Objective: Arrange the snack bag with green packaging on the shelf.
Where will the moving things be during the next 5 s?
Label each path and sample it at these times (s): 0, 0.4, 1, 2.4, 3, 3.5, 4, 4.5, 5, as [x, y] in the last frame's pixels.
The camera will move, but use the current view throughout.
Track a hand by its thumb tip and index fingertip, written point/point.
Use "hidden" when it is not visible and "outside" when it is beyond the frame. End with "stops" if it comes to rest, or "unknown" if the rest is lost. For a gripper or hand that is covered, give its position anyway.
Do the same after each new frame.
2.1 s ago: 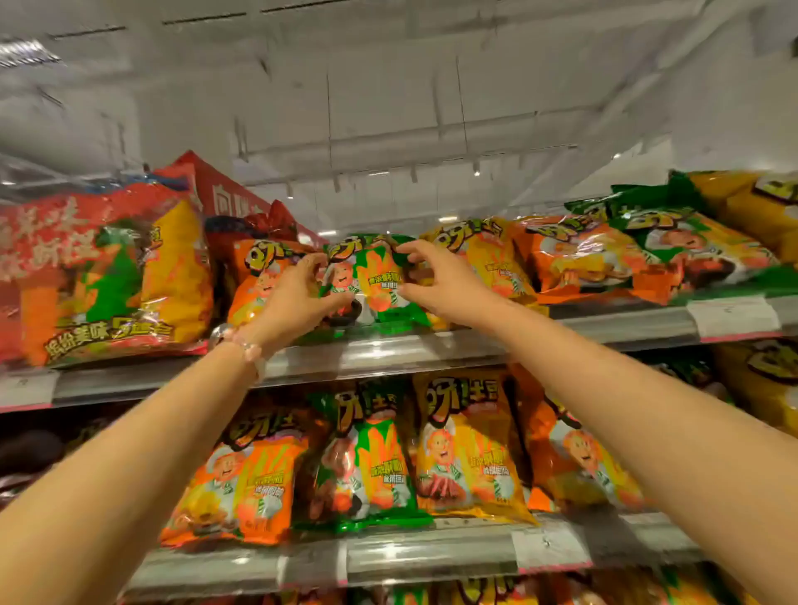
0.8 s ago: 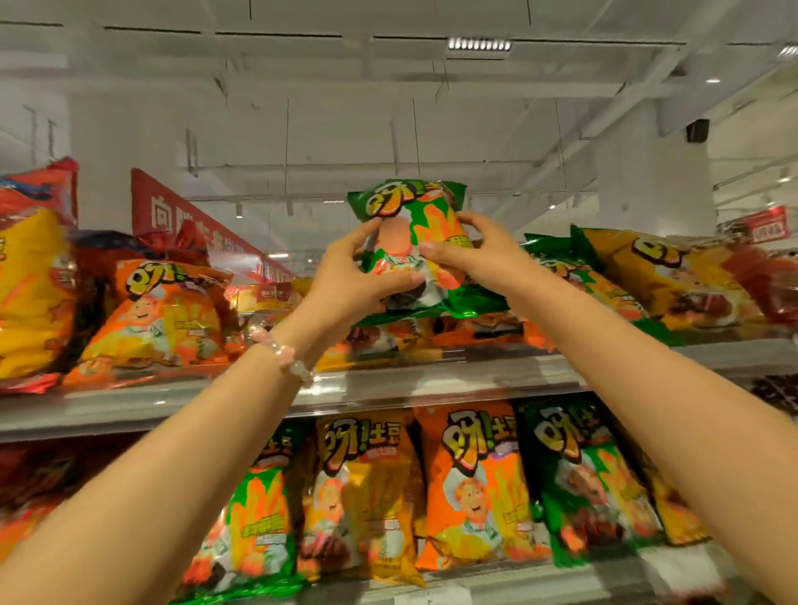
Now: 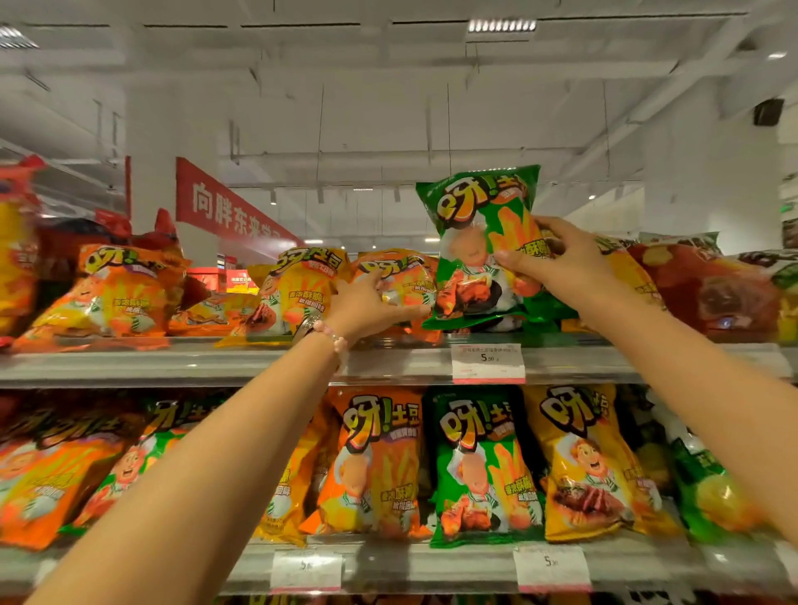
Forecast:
green snack bag: [486, 247] [469, 237] [371, 235] [426, 250] [468, 251] [473, 254] [381, 235] [268, 247] [281, 251]
orange snack bag: [397, 289] [381, 245] [208, 236] [204, 288] stops
yellow snack bag: [623, 274] [623, 274] [623, 274] [623, 274] [575, 280] [568, 275] [498, 214] [398, 248] [389, 285]
left hand: [428, 308]/[384, 268] [413, 276]/[372, 243] [199, 259]/[172, 222] [432, 269]/[405, 241] [478, 270]/[446, 244] [488, 284]/[446, 245] [387, 255]/[362, 232] [257, 271]/[250, 240] [268, 280]/[265, 248]
right hand: [495, 250]/[524, 213] [481, 238]/[511, 201] [375, 236]/[414, 200] [439, 259]/[475, 225] [579, 286]/[630, 245] [590, 277]/[627, 256] [505, 212]/[542, 195] [375, 236]/[427, 223] [363, 282]/[421, 265]

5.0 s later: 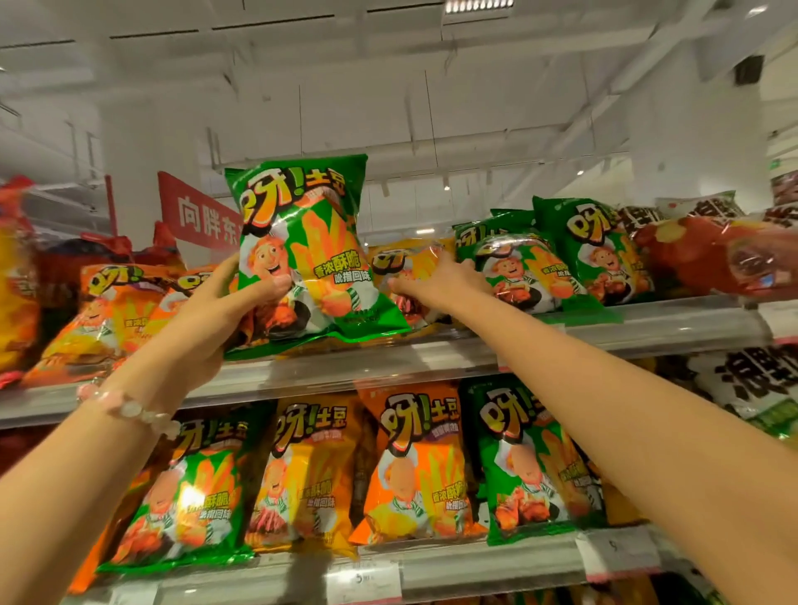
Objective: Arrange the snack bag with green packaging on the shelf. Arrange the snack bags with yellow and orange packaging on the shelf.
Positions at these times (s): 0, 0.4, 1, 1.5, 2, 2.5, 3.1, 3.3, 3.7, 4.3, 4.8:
green snack bag: [305, 250] [386, 245] [551, 201] [633, 215] [615, 253] [616, 251] [623, 245] stops
yellow snack bag: [409, 277] [414, 282] [421, 289] stops
yellow snack bag: [639, 445] [639, 445] [639, 445] [639, 445] [639, 445] [639, 445] [622, 434] [622, 434] [622, 432] [617, 460] [500, 482]
left hand: [300, 281]/[288, 249] [383, 268]/[366, 240] [592, 231]/[541, 206] [621, 339]/[584, 267] [638, 339]/[585, 272] [634, 337]/[586, 273] [641, 538]/[593, 433] [612, 542]/[588, 428] [615, 546]/[582, 430] [653, 443]/[564, 413] [541, 496]/[487, 446]
right hand: [389, 276]/[444, 253] [445, 193]/[468, 173] [582, 200]/[595, 159] [671, 212]/[682, 177] [646, 243]/[648, 230] [662, 240]/[672, 223] [642, 441]/[646, 384] [634, 460]/[653, 383] [637, 456]/[651, 396] [652, 495]/[642, 406] [521, 529]/[534, 420]

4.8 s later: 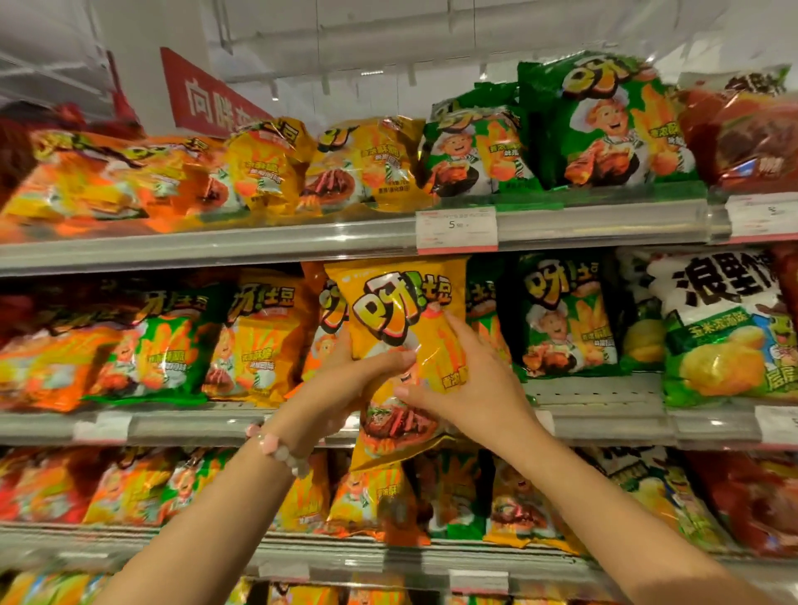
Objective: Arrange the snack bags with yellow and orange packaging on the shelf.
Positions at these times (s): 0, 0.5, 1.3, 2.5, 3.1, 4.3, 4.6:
yellow snack bag: [405, 355] [270, 362] [210, 363] [336, 330] stops
orange snack bag: [324, 331] [324, 331] [310, 327] [417, 335] [354, 344] [240, 337] [204, 337]
green snack bag: [160, 343] [160, 343] [160, 343] [160, 343] [160, 343] [162, 331] [117, 335]
left hand: [424, 364]/[400, 324] [250, 372]/[262, 326] [194, 368]/[211, 336] [325, 328]/[305, 316] [221, 343]/[208, 317] [100, 371]/[68, 304] [36, 380]/[8, 305]
right hand: [393, 387]/[441, 301] [359, 342]/[405, 299] [334, 328]/[394, 299] [425, 351]/[480, 303] [358, 349]/[415, 305] [207, 352]/[284, 308] [164, 345]/[238, 308]

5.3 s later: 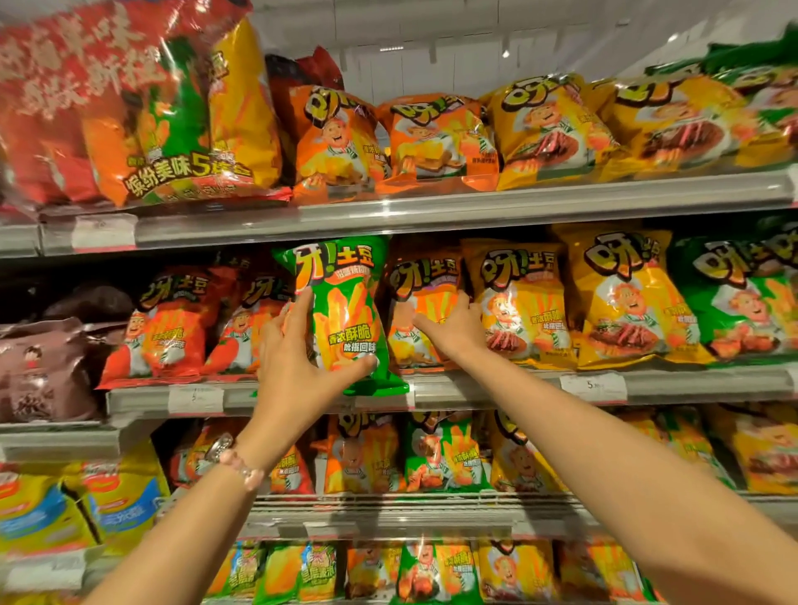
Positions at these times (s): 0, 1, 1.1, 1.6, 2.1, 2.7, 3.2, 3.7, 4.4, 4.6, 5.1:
green snack bag: [343, 314] [578, 319] [614, 318] outside outside outside outside outside stops
left hand: [376, 360]/[310, 284] [647, 394]/[564, 287] [690, 398]/[601, 284] outside outside/[781, 292] outside/[773, 295] [792, 389]/[772, 296] outside [705, 493]/[710, 440] [692, 485]/[707, 438] [713, 510]/[704, 441]
right hand: [410, 313]/[460, 290] [565, 315]/[600, 287] [608, 313]/[633, 291] outside outside outside outside outside [781, 449]/[795, 423] [776, 449]/[795, 419] [781, 444]/outside

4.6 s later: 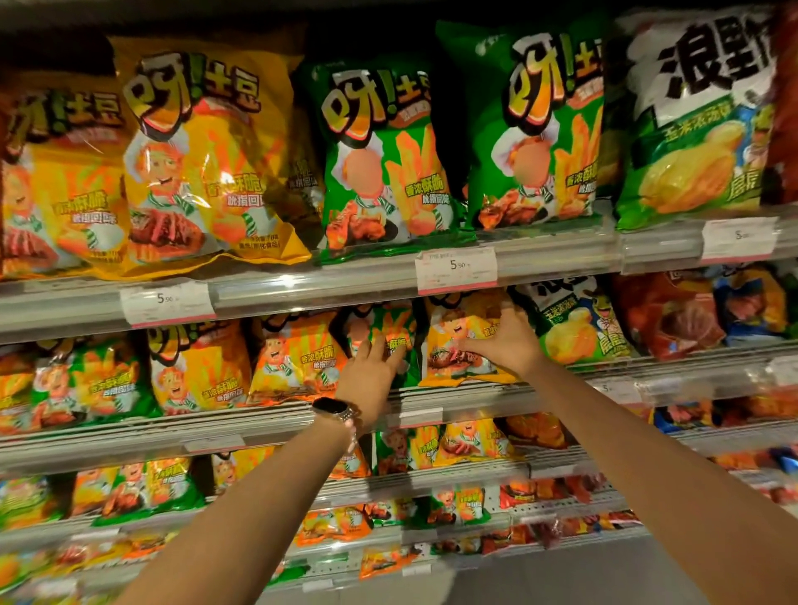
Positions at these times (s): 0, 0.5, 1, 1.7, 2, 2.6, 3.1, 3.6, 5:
yellow snack bag: [464, 339] [463, 337] [427, 351] [423, 350] [371, 351] [292, 353] [278, 359] stops
orange snack bag: [297, 358] [297, 358] [308, 358] [291, 374] [234, 396] [65, 416] [43, 414] [57, 398] [133, 388]
green snack bag: [87, 380] [87, 380] [87, 380] [87, 380] [87, 380] [87, 380] [87, 380] [87, 380] [27, 402]
left hand: [370, 385]/[401, 335] [384, 407]/[399, 338] [338, 380]/[283, 324] [311, 414]/[266, 338] [241, 464]/[193, 370] [89, 483]/[23, 401] [55, 472]/[3, 388] outside outside
right hand: [452, 342]/[498, 306] [453, 337]/[500, 295] [418, 363]/[473, 303] [405, 365]/[464, 303] [348, 362]/[407, 300] [249, 357]/[315, 320] [167, 374]/[218, 329] [53, 419]/[128, 368] [102, 400]/[173, 351]

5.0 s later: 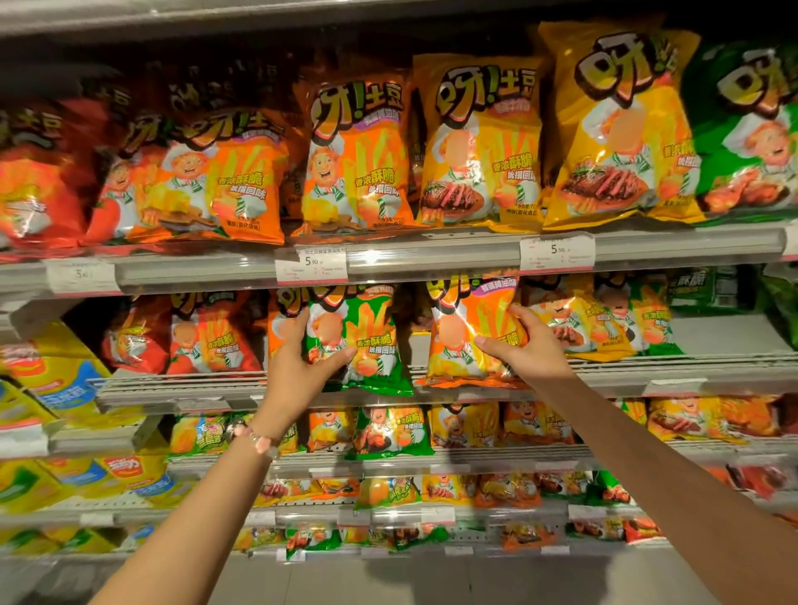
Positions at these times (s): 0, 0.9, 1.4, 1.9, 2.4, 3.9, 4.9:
orange snack bag: [474, 331] [393, 327] [391, 325] [390, 323] [390, 323] [390, 323] hidden
green snack bag: [358, 339] [310, 355] [380, 354] [513, 358] [686, 355] [728, 303] [734, 344]
left hand: [355, 348]/[309, 305] [302, 385]/[258, 337] [378, 386]/[327, 331] [510, 410]/[465, 318] [662, 409]/[633, 309] [590, 394]/[614, 353] [626, 437]/[658, 422]
right hand: [475, 335]/[505, 301] [390, 330]/[423, 309] [389, 330]/[423, 300] [516, 348]/[538, 319] [709, 333]/[708, 319] [716, 336]/[741, 292] [675, 412]/[724, 382]

